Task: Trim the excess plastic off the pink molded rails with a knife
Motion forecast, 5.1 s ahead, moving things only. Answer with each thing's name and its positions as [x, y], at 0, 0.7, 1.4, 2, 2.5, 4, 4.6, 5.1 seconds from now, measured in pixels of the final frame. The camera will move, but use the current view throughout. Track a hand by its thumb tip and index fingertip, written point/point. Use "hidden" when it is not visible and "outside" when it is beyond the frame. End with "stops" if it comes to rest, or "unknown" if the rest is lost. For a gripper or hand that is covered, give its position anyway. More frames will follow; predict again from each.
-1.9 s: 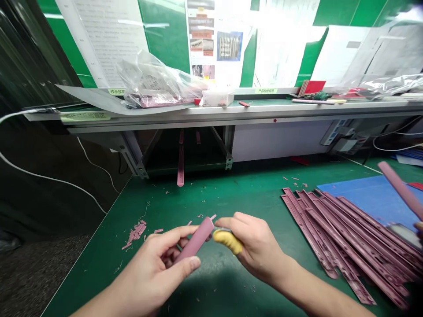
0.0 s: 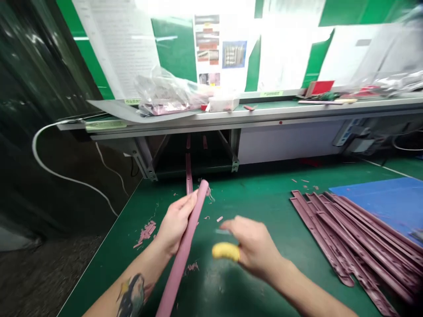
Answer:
pink molded rail: [183, 251] [196, 253] [202, 266] [186, 235] [207, 252] [176, 237] [122, 218] [162, 226]
red-handled knife: [230, 233] [238, 214] [224, 211] outside [225, 202] [215, 255] [223, 251] [235, 239]
left hand: [199, 192]/[204, 189] [211, 222]/[213, 208] [214, 224]/[214, 215] [188, 181]/[190, 179] [211, 213]/[219, 218] [193, 262]/[203, 220] [134, 243]/[166, 202] unknown
right hand: [216, 260]/[220, 235] [232, 218]/[233, 221] [214, 220]/[226, 219] outside [213, 218]/[222, 207] [213, 259]/[211, 258] [206, 266]/[203, 255] [195, 273]/[195, 257]

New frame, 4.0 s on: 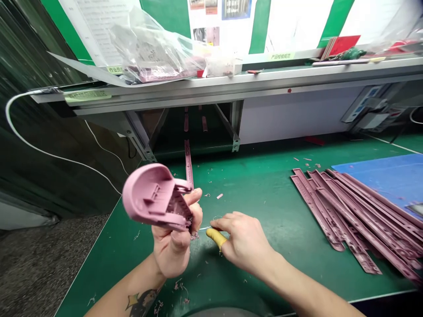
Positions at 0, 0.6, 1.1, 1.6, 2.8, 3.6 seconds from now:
pink molded rail: [169, 207] [97, 183] [156, 199] [178, 205] [162, 243] [151, 221]
red-handled knife: [215, 228] [223, 224] [235, 213] [245, 203] [228, 213] [227, 223]
left hand: [187, 231]/[200, 191] [114, 211]/[155, 170] unknown
right hand: [213, 232]/[211, 231] [205, 237]/[203, 228] [195, 243]/[195, 230] [251, 215]/[235, 211] [219, 217]/[226, 216] [221, 225]/[229, 224]

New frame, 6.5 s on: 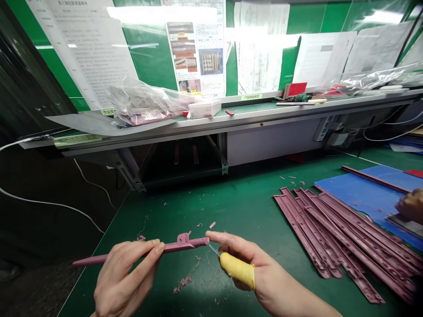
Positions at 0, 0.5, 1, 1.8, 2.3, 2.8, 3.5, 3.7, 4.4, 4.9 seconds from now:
pink molded rail: [145, 252] [181, 256] [195, 265] [179, 263] [195, 265] [199, 276] outside outside [224, 246] [189, 276]
red-handled knife: [223, 258] [237, 245] [213, 215] [212, 273] [217, 236] [259, 210] [220, 262] [224, 269] outside [236, 261]
left hand: [155, 253]/[164, 245] [182, 235]/[191, 236] [196, 240]/[203, 250] [178, 205]/[185, 203] [197, 216]/[201, 208] [208, 250]/[208, 228] [198, 294]/[209, 269] [206, 290]/[215, 265] [218, 189]/[219, 183] [195, 222]/[199, 213]
right hand: [221, 260]/[208, 239] [229, 228]/[216, 225] [201, 227]/[218, 223] [205, 289]/[198, 265] [221, 244]/[213, 233] [261, 215]/[246, 202] [194, 303]/[232, 275] [203, 291]/[234, 286] outside [238, 269]/[221, 245]

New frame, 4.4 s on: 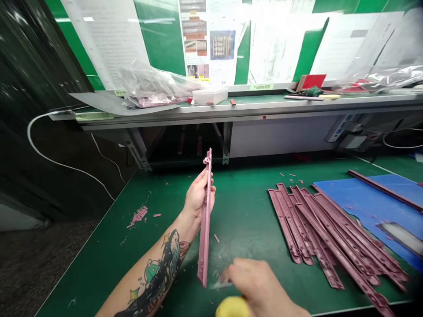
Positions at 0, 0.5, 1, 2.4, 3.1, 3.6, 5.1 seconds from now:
pink molded rail: [206, 218] [174, 232] [162, 223] [177, 212] [182, 215] [146, 179] hidden
red-handled knife: [228, 284] [212, 229] [180, 190] [191, 188] [195, 197] [205, 241] [203, 222]
left hand: [209, 172]/[210, 167] [183, 195]/[189, 189] [160, 209]/[176, 201] [174, 208]/[183, 200] [177, 209]/[189, 201] [144, 199]/[162, 187] unknown
right hand: [222, 315]/[223, 289] [213, 235]/[203, 216] [171, 192]/[177, 210] [179, 191]/[182, 203] [190, 195]/[197, 210] [199, 250]/[193, 241] [202, 228]/[200, 224]

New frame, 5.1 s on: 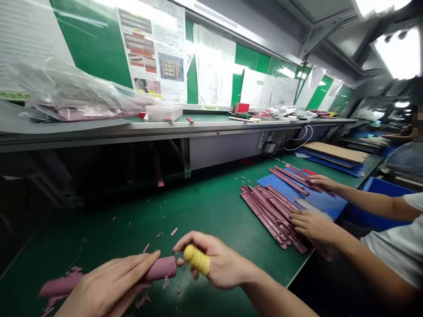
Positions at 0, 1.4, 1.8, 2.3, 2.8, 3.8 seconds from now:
pink molded rail: hidden [112, 316] [99, 260] [101, 269] [118, 255] [127, 257]
red-handled knife: [184, 255] [176, 255] [181, 262] [180, 260] [146, 295] [171, 309]
right hand: [184, 265]/[179, 260] [165, 263]/[178, 258] [165, 301]/[173, 262] [164, 278]/[172, 277] outside/[141, 309] [168, 292]/outside

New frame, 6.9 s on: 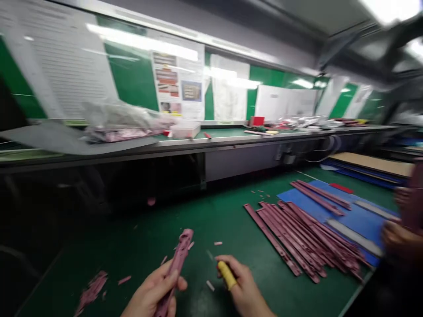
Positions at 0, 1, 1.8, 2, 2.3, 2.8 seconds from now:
pink molded rail: [172, 277] [172, 300] [170, 303] [165, 295] [133, 282] [118, 290]
red-handled knife: [218, 264] [215, 266] [223, 276] [228, 274] [205, 269] [205, 279]
left hand: [180, 267]/[180, 257] [187, 288]/[191, 297] [185, 298]/[190, 269] [176, 289]/[184, 265] [156, 288]/[179, 267] [144, 300]/[175, 270]
right hand: [219, 270]/[212, 262] [209, 273]/[202, 263] [216, 276]/[217, 293] [218, 265]/[211, 270] [193, 308]/[203, 274] [196, 289]/[210, 283]

